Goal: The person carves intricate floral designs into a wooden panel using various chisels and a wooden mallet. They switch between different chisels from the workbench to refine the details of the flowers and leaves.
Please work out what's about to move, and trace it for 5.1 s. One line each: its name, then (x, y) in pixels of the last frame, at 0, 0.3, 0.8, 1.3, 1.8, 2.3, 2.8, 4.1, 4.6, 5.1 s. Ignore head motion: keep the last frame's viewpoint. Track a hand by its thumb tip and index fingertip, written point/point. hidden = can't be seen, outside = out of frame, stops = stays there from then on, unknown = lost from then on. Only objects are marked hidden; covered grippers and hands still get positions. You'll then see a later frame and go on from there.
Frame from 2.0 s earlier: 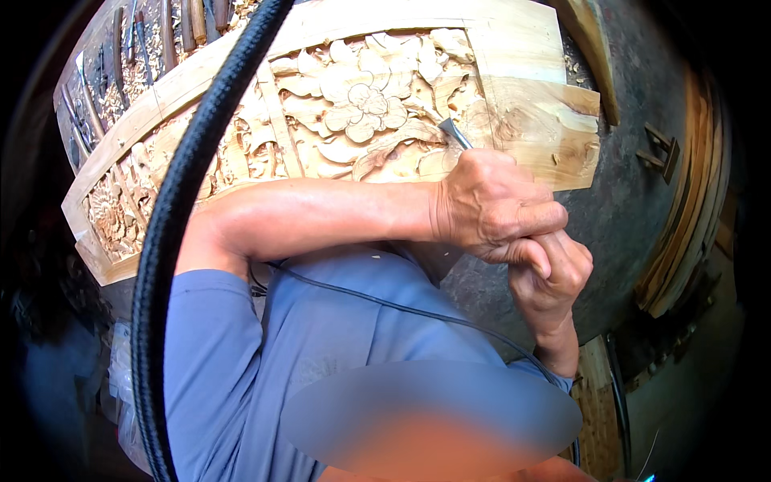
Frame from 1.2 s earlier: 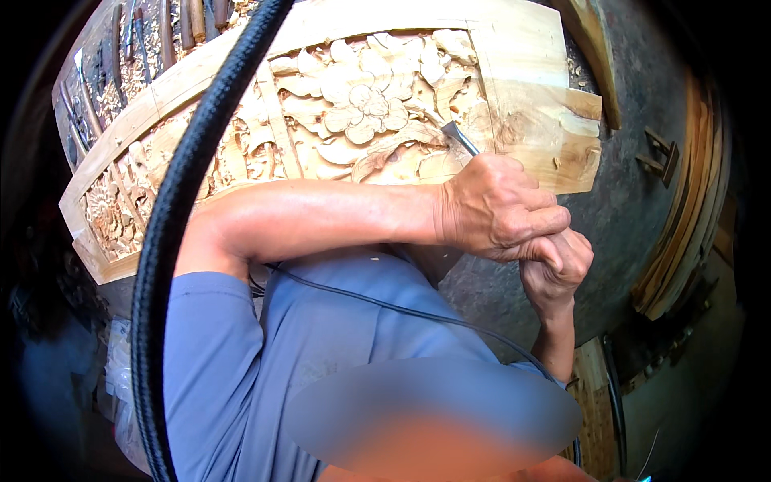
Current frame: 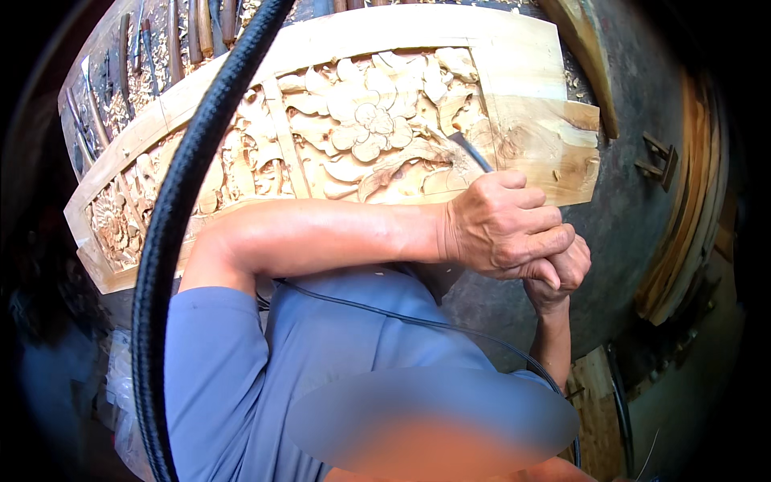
long steel chisel with flared tip and wooden handle: (496, 178) (495, 189) (487, 177) (506, 183) (556, 132) (551, 105) (413, 218) outside outside outside
wooden club mallet: (590, 58) (590, 58) (590, 58) (590, 58) (590, 58) (590, 58) (590, 58) (652, 49) (563, 131) (550, 111)
left hand: (553, 286)/(549, 235) (549, 299)/(572, 260) (536, 278)/(564, 268) (527, 284)/(545, 273) (503, 312)/(509, 301) (422, 268)/(443, 259) (417, 247)/(450, 229) outside outside outside
right hand: (514, 244)/(532, 239) (518, 222)/(526, 213) (510, 198)/(502, 173) (524, 213)/(523, 179) (561, 167)/(563, 146) (552, 138)/(553, 119) (442, 256)/(437, 228) (627, 51)/(636, 56) (580, 114)/(564, 101) (567, 108)/(557, 92)

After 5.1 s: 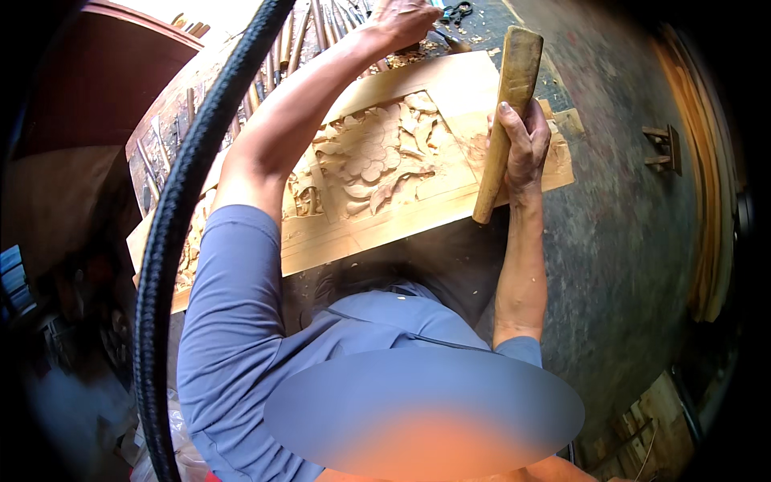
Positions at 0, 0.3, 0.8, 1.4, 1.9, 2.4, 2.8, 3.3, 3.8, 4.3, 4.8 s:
left hand: (415, 18)/(415, 8) (299, 22)/(293, 18) (231, 98)/(229, 97) (245, 102)/(234, 99) (244, 89)/(245, 84) (272, 72)/(255, 84) (275, 82)/(261, 90) (271, 84)/(262, 93) (235, 96)/(230, 97) (290, 69)/(286, 76) (343, 43)/(354, 43)

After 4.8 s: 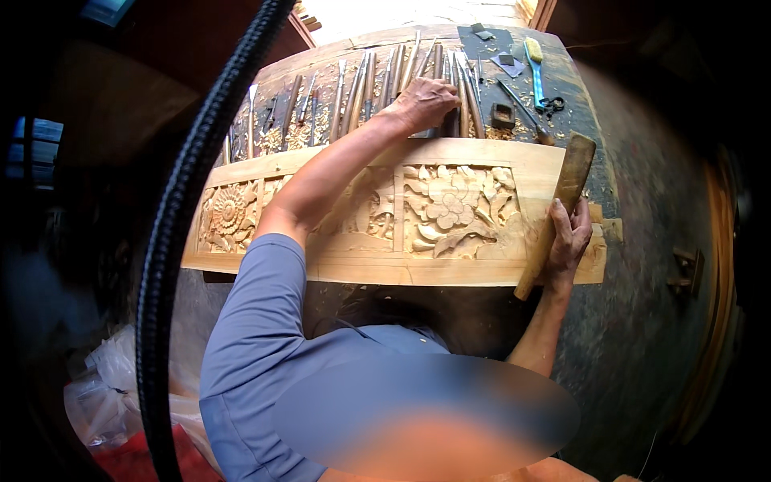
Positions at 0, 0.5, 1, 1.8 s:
left hand: (446, 101)/(455, 104) (425, 115)/(417, 121) (360, 135)/(350, 139) (366, 104)/(357, 109)

